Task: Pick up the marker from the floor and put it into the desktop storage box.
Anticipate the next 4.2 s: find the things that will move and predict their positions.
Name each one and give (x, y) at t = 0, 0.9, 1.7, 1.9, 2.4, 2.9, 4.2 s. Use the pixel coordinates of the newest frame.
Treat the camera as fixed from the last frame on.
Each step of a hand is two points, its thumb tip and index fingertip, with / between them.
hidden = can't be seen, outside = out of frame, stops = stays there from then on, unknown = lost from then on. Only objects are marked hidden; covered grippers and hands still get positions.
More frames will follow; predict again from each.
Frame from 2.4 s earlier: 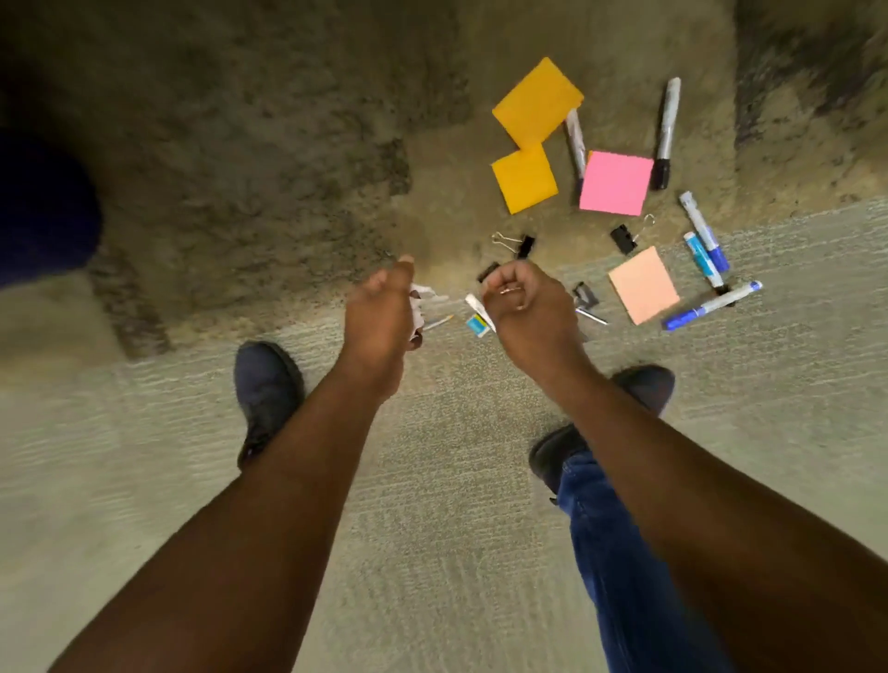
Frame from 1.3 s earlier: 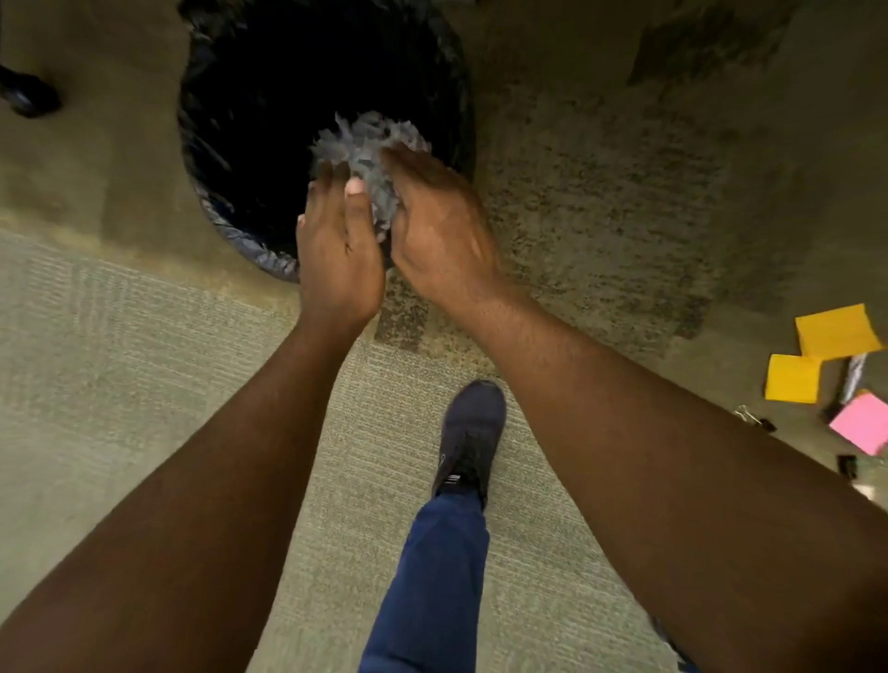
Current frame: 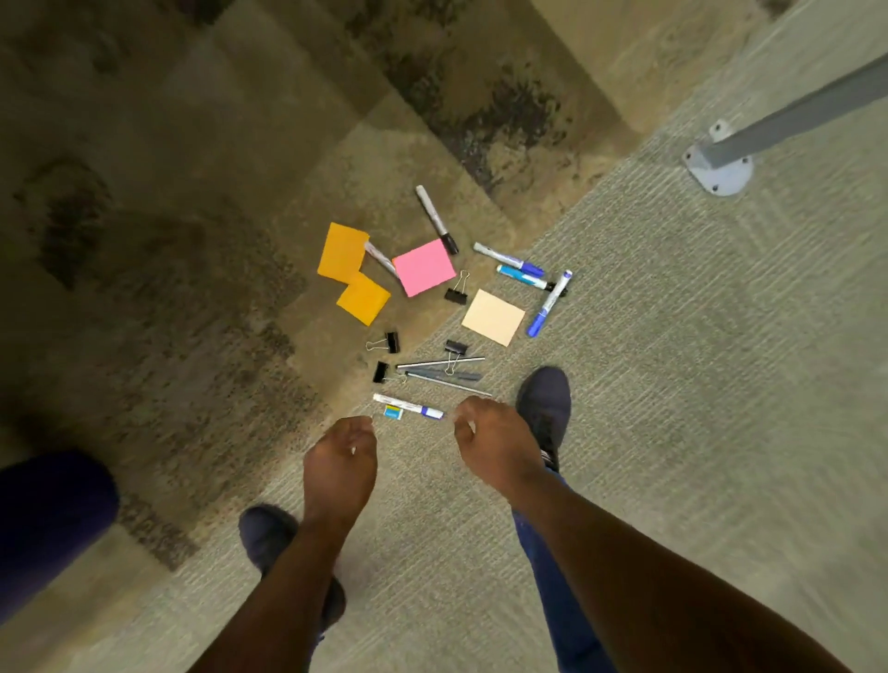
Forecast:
marker with blue and white cap: (408, 407) (420, 409) (424, 331) (442, 335) (399, 308) (370, 300) hidden
white marker with blue cap: (549, 304) (549, 304) (545, 293) (479, 318) (410, 314) (381, 304) hidden
white marker with blue cap: (509, 260) (509, 260) (509, 260) (509, 260) (509, 260) (493, 280) hidden
teal marker with black cap: (530, 280) (530, 280) (530, 280) (530, 280) (530, 280) (521, 253) hidden
left hand: (360, 431)/(372, 421) (409, 400)/(413, 390) (433, 333)/(435, 325) (456, 300)/(461, 320) (412, 296)/(416, 302) (385, 284)/(392, 285) unknown
right hand: (464, 418)/(462, 419) (455, 398)/(455, 411) (536, 287)/(543, 293) (476, 326)/(472, 303) (516, 261)/(509, 278) (499, 261)/(496, 272) unknown

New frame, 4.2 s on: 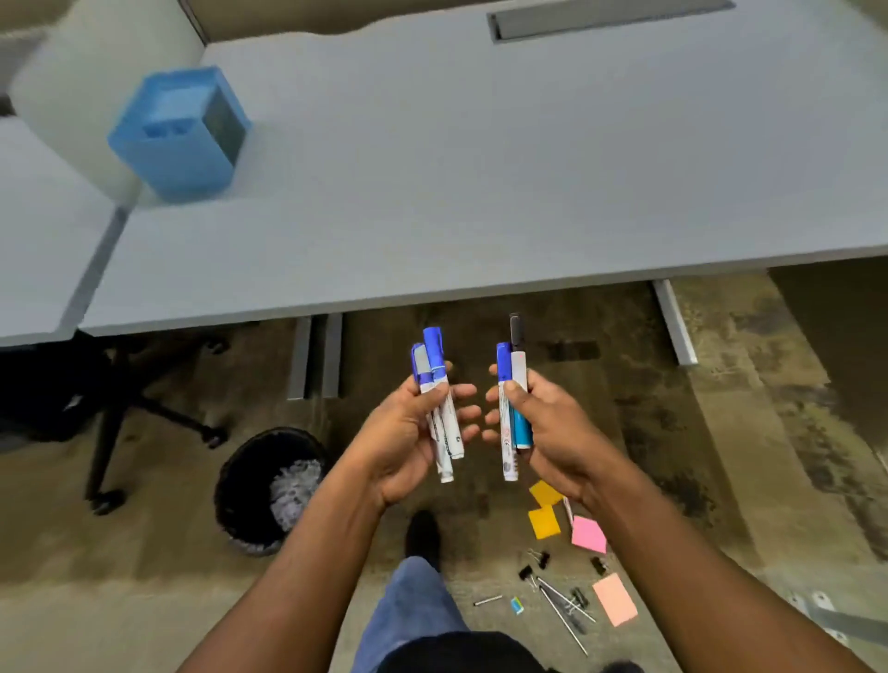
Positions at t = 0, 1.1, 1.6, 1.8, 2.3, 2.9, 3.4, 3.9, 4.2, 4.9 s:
marker with blue and white cap: (433, 413) (82, 115) (29, 62) (58, 86) (84, 107) (113, 131) (113, 131) hidden hidden hidden
white marker with blue cap: (444, 393) (70, 92) (39, 55) (68, 81) (104, 136) (97, 123) (97, 123) (97, 123) (97, 123) hidden
white marker with blue cap: (506, 411) (194, 93) (104, 54) (98, 79) (107, 118) (122, 125) (122, 125) (122, 125) (122, 125) hidden
teal marker with black cap: (520, 382) (182, 40) (88, 13) (85, 44) hidden hidden hidden hidden hidden hidden
left hand: (437, 381)/(447, 366) (83, 93)/(71, 83) (52, 55)/(37, 54) (78, 86)/(69, 84) (117, 126)/(111, 126) (143, 147)/(101, 140) (185, 191)/(153, 179) (200, 293)/(187, 253) (271, 324)/(272, 280) (596, 471)/(578, 426)
right hand: (498, 378)/(482, 369) (170, 66)/(174, 58) (77, 36)/(79, 34) (76, 66)/(77, 65) (61, 94)/(87, 96) (136, 132)/(151, 111) (192, 182)/(214, 152) (206, 276)/(256, 230) (288, 322)/(352, 276) (657, 489)/(683, 462)

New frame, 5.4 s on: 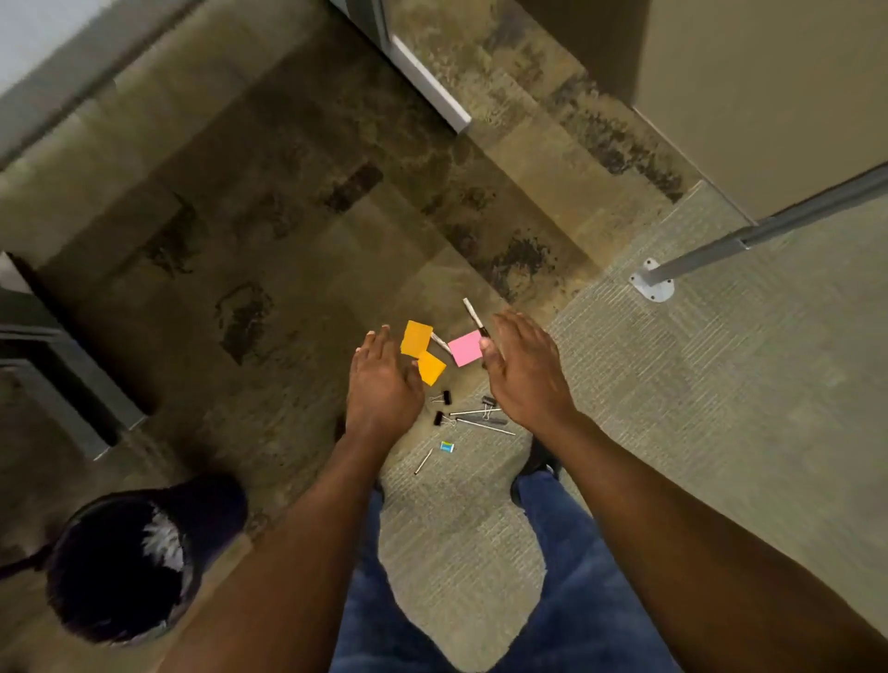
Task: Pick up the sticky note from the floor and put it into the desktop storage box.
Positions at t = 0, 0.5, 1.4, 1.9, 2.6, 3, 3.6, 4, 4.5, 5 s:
pink sticky note pad: (466, 348) (466, 348) (466, 357) (460, 379) (453, 379) (440, 373) (427, 370) (402, 351) (370, 356) (362, 361)
peach sticky note pad: (514, 382) (514, 382) (514, 382) (514, 382) (514, 382) (510, 380) (454, 370) (401, 372) (367, 379) (359, 385)
large orange sticky note pad: (416, 339) (416, 339) (416, 339) (416, 339) (416, 339) (416, 339) (416, 339) (416, 339) (414, 336) (398, 358)
left hand: (409, 362)/(388, 331) (423, 383)/(413, 374) (429, 376)/(422, 371) (437, 382)/(438, 358) (443, 374)/(445, 371) (433, 374)/(434, 369) (421, 370)/(422, 360) (393, 363)/(390, 362) (360, 370)/(359, 367) (352, 376)/(350, 373)
right hand: (487, 342)/(494, 318) (474, 386)/(476, 372) (467, 350)/(466, 345) (464, 367)/(463, 366) (461, 365)/(461, 371) (510, 393)/(525, 367) (457, 365)/(456, 366) (420, 351)/(427, 359) (411, 346)/(424, 344) (402, 364)/(408, 356)

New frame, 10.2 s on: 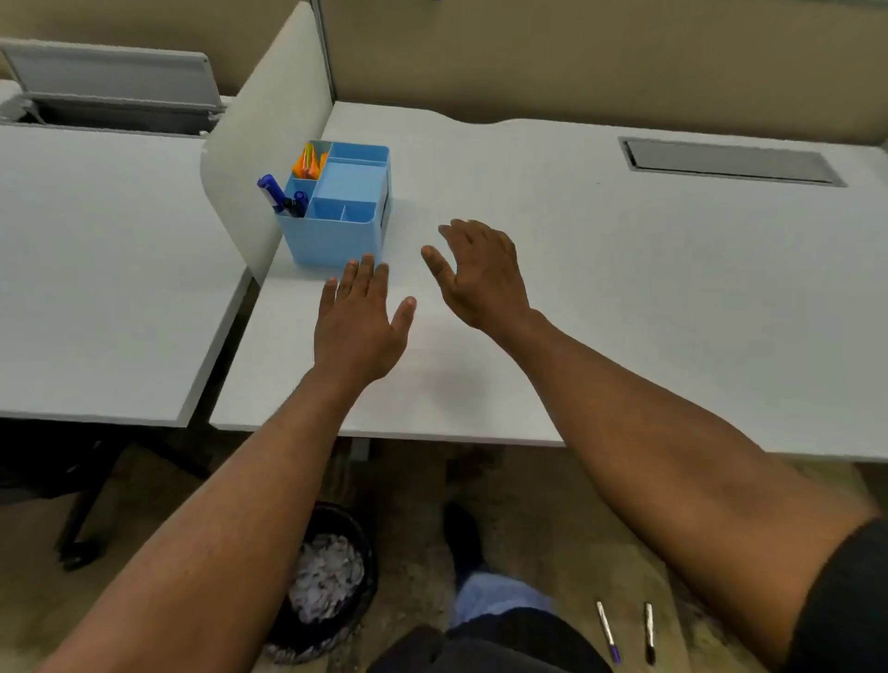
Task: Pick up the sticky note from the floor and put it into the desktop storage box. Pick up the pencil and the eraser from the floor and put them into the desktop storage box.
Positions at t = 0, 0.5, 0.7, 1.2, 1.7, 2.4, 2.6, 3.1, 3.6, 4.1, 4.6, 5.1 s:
white marker with blue cap: (608, 631) (608, 631) (608, 631) (608, 631) (608, 631) (608, 631) (609, 634) (626, 651) outside (577, 666) stops
white marker with black cap: (649, 633) (649, 633) (649, 633) (649, 633) (649, 633) (649, 633) (653, 630) outside outside outside stops
left hand: (411, 301)/(379, 263) (562, 493)/(534, 419) (673, 602)/(638, 510) outside outside (601, 645)/(615, 634) (597, 637)/(608, 632) (618, 654)/(619, 645) outside outside stops
right hand: (434, 258)/(450, 239) (638, 495)/(657, 446) (774, 619)/(786, 565) outside outside (656, 672)/(660, 666) (653, 656)/(657, 647) outside outside outside outside outside

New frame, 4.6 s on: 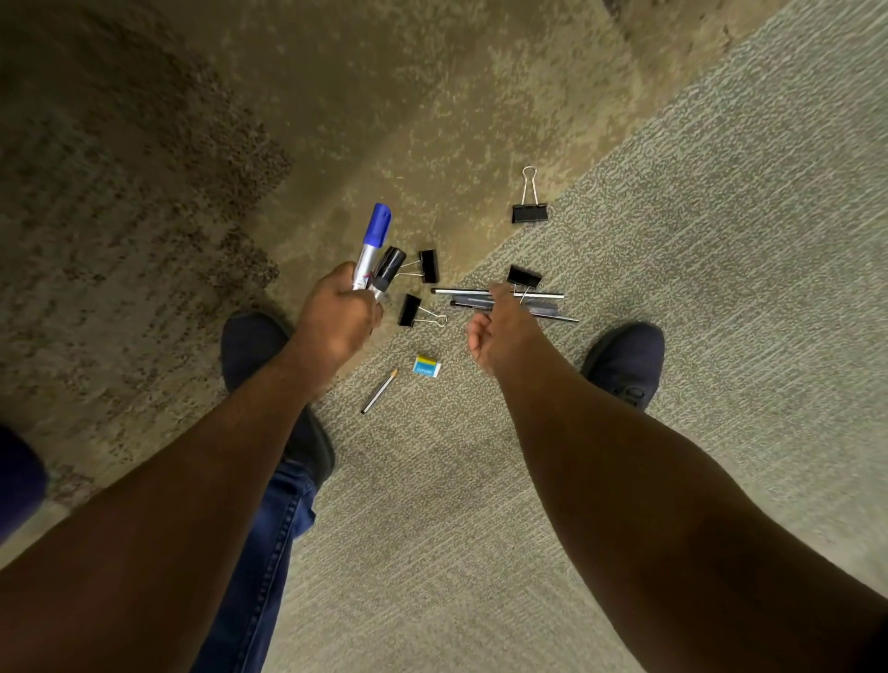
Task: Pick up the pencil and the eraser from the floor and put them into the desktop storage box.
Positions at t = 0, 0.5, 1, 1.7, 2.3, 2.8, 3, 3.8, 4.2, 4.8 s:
white marker with blue cap: (368, 257) (372, 256) (339, 286) outside hidden hidden hidden hidden hidden hidden
white marker with black cap: (380, 283) (384, 283) (355, 309) (39, 516) hidden hidden hidden hidden hidden hidden
bunch of gray pencils and pen: (504, 304) (507, 313) (484, 367) (243, 501) hidden hidden hidden hidden hidden hidden
left hand: (364, 310)/(380, 292) (365, 308)/(383, 291) (374, 324)/(374, 320) (258, 471)/(293, 456) unknown
right hand: (484, 287)/(477, 307) (489, 310)/(492, 310) (467, 369)/(469, 383) (182, 586)/(221, 558) unknown

